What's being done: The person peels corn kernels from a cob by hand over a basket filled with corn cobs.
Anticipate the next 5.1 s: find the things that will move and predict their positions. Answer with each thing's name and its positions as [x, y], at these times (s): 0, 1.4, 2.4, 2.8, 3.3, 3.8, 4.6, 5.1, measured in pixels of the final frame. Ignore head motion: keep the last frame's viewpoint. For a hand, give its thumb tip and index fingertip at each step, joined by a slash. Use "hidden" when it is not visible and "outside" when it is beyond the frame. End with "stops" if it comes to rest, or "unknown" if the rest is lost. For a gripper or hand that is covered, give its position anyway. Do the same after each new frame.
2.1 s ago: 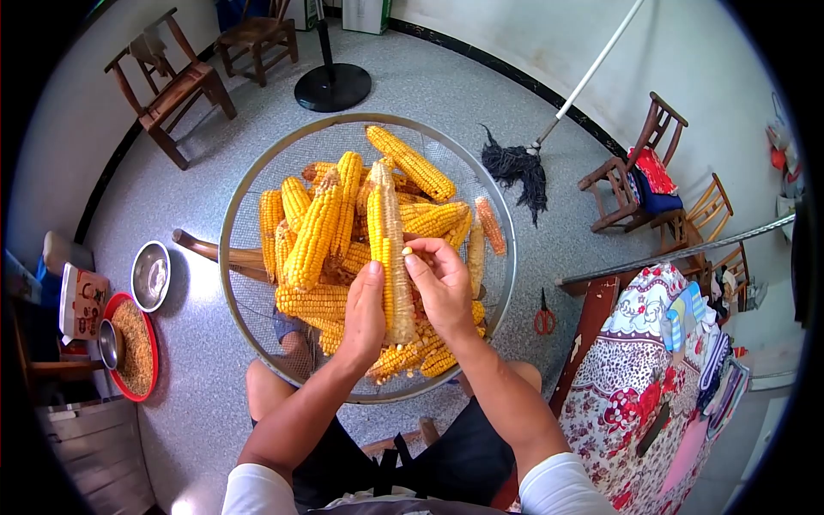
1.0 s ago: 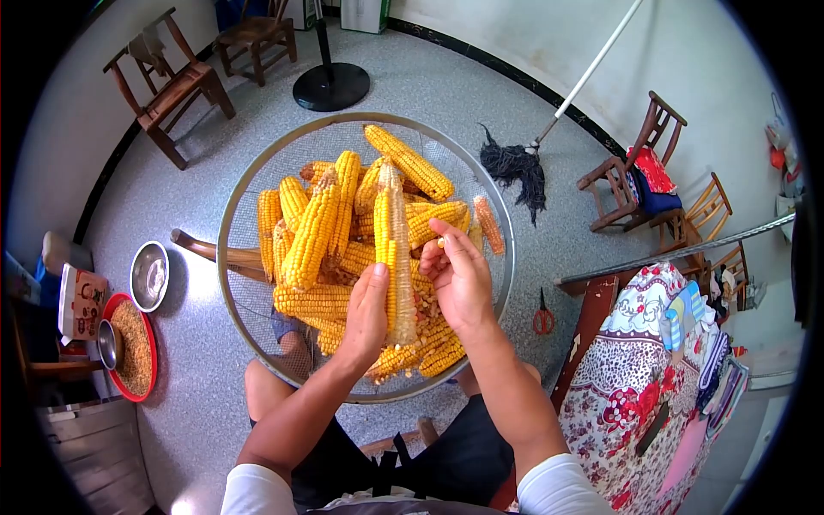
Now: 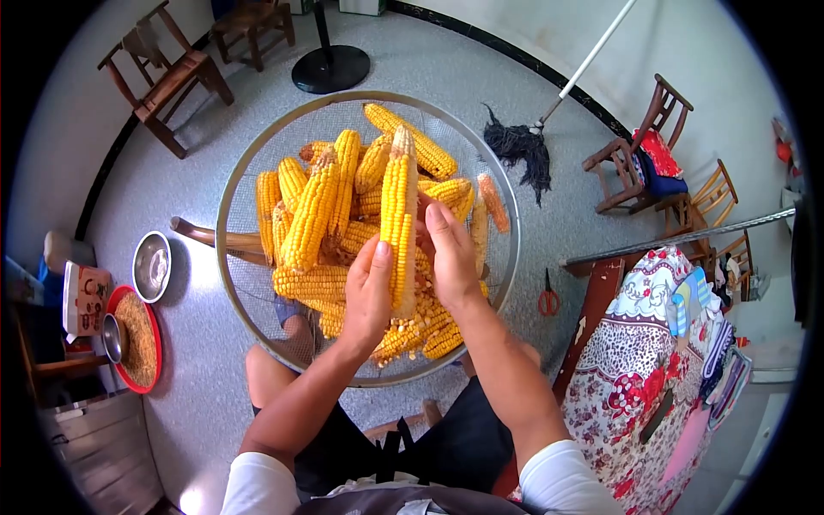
right hand: [432, 204]/[411, 191] [420, 214]/[408, 206] [429, 214]/[410, 206] [419, 217]/[409, 208] [412, 230]/[405, 207] [423, 228]/[415, 204] [424, 218]/[409, 206] [419, 220]/[410, 206]

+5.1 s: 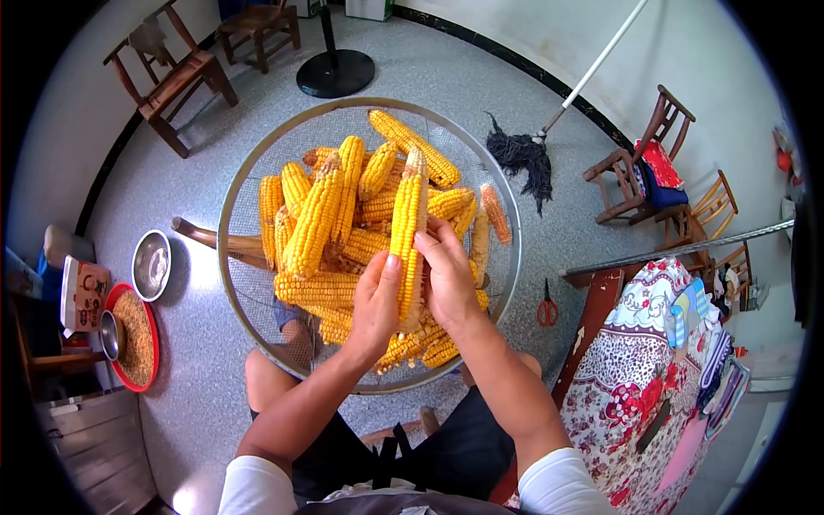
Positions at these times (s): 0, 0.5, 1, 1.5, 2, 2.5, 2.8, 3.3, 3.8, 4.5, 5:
left hand: [391, 255]/[410, 255] [389, 253]/[407, 254] [392, 254]/[409, 254] [385, 253]/[407, 253] [385, 253]/[406, 253] [381, 251]/[406, 254] [382, 250]/[402, 252] [375, 247]/[399, 250] [376, 249]/[398, 249] [375, 245]/[401, 254] [402, 265]/[418, 259]
right hand: [422, 230]/[413, 215] [415, 232]/[410, 215] [427, 230]/[415, 217] [425, 231]/[409, 213] [419, 234]/[407, 215] [417, 230]/[406, 214] [403, 241]/[399, 211] [399, 250]/[400, 209] [397, 252]/[398, 210] [409, 242]/[398, 209] [434, 221]/[401, 216]

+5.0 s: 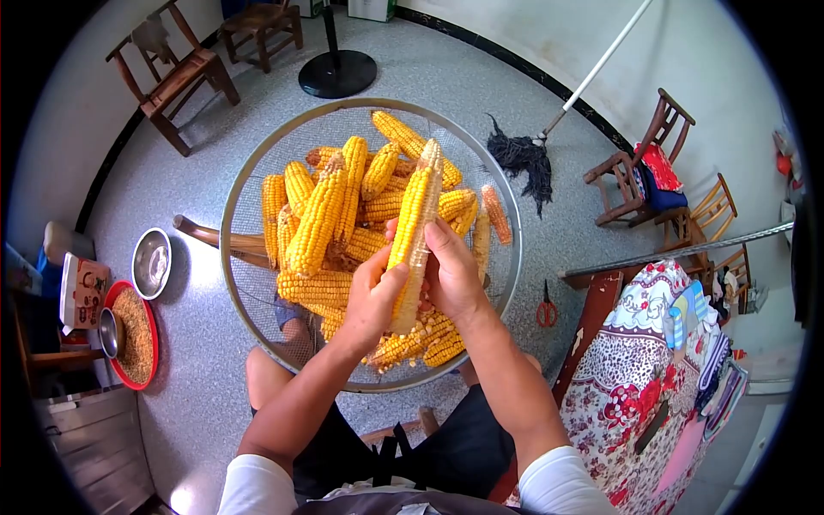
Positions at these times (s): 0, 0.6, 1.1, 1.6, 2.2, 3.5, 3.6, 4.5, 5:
partly shelled yellow corn cob: [413, 234] [399, 233] [406, 231] [413, 234] [419, 230] [431, 236] stops
left hand: [405, 264]/[421, 258] [428, 284]/[409, 252] [406, 273]/[414, 250] [425, 276]/[423, 256] [437, 284]/[429, 250] [426, 282]/[431, 250] [430, 285]/[432, 251] [440, 296]/[423, 245] [441, 293]/[422, 246]
right hand: [437, 220]/[404, 216] [409, 229]/[393, 212] [428, 212]/[403, 207] [436, 218]/[410, 215] [442, 215]/[416, 211] [456, 212]/[427, 212] [458, 211]/[429, 211] stops

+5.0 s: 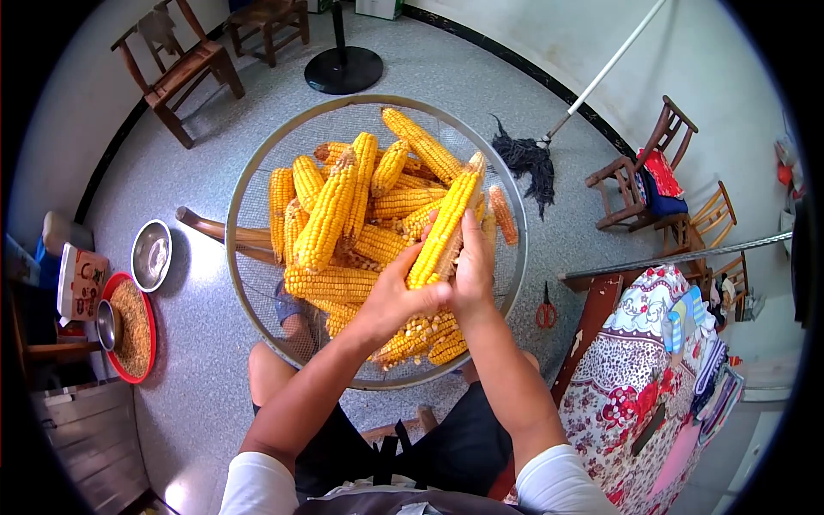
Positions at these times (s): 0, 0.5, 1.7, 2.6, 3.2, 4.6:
partly shelled yellow corn cob: [440, 237] [442, 237] [449, 243] [439, 242] [429, 242] [411, 233]
left hand: [453, 291]/[431, 244] [459, 290]/[433, 243] [454, 283]/[433, 255] [433, 268]/[433, 256] [431, 271]/[429, 258] [397, 254]/[408, 246]
right hand: [476, 212]/[444, 209] [473, 212]/[449, 207] [492, 193]/[456, 193] [485, 197]/[450, 187] [462, 200]/[431, 196] [436, 205]/[411, 199]

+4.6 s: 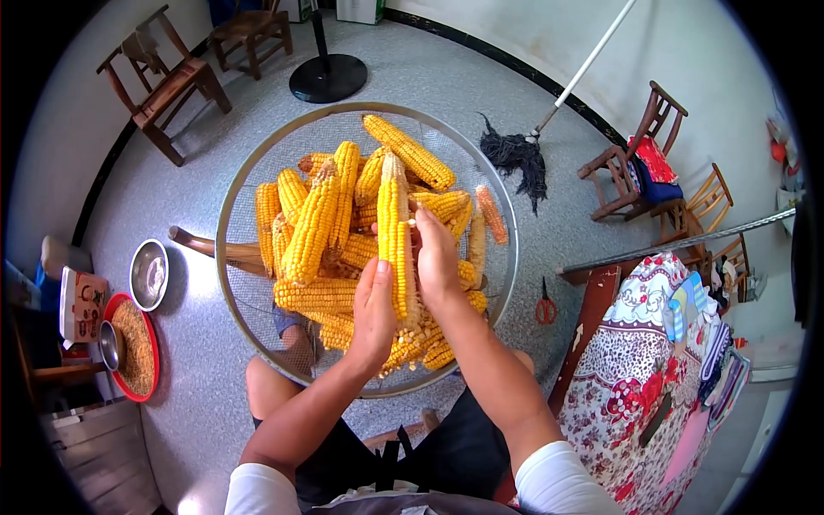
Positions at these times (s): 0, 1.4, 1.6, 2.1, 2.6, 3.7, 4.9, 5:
partly shelled yellow corn cob: [395, 239] [387, 240] [386, 239] [379, 235] [382, 234] [375, 229] [364, 227] [364, 227]
left hand: [381, 262]/[394, 253] [371, 262]/[390, 257] [360, 260]/[385, 258] [367, 258]/[383, 251] [368, 258]/[385, 253] [365, 254]/[384, 250] [343, 245]/[368, 238] [349, 247]/[370, 239]
right hand: [419, 210]/[394, 205] [397, 221]/[393, 200] [412, 222]/[398, 207] [385, 235]/[391, 205] [402, 232]/[398, 207] [392, 249]/[393, 217] [463, 212]/[396, 206] [439, 225]/[395, 213]

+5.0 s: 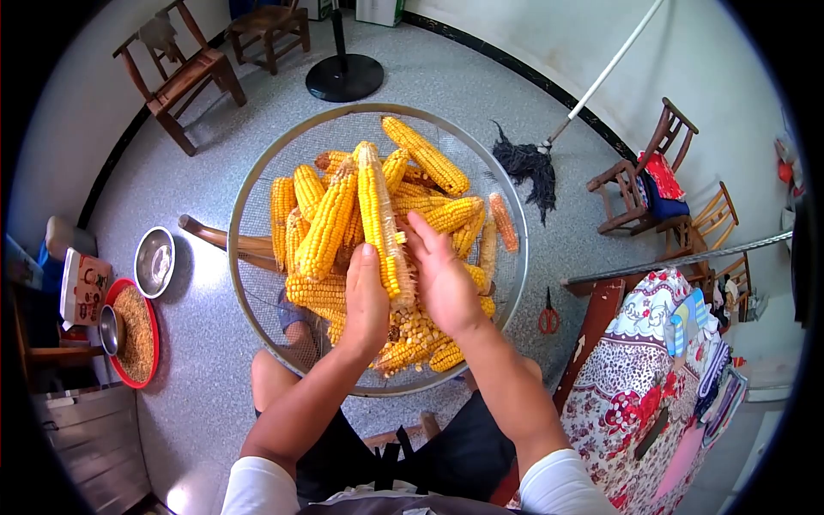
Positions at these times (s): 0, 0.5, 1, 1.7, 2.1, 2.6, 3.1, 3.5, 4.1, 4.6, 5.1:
partly shelled yellow corn cob: [381, 227] [379, 223] [379, 222] [384, 226] [380, 234] [393, 231] [397, 232] [434, 243] [436, 252] [418, 248] [426, 248]
left hand: [364, 245]/[385, 239] [369, 250]/[391, 245] [375, 255]/[388, 244] [375, 255]/[396, 250] [371, 251]/[398, 251] [379, 251]/[402, 249] [377, 252]/[404, 251] [421, 281]/[417, 260] [427, 291]/[420, 267] [410, 279]/[412, 264] [417, 282]/[417, 261]
right hand: [457, 229]/[412, 215] [399, 267]/[398, 233] [406, 267]/[403, 236] [411, 253]/[404, 235] [401, 269]/[401, 238] [440, 244]/[419, 232] [427, 259]/[420, 233] [472, 197]/[452, 178] [472, 201]/[445, 194] [429, 206]/[416, 194] [459, 210]/[436, 194]

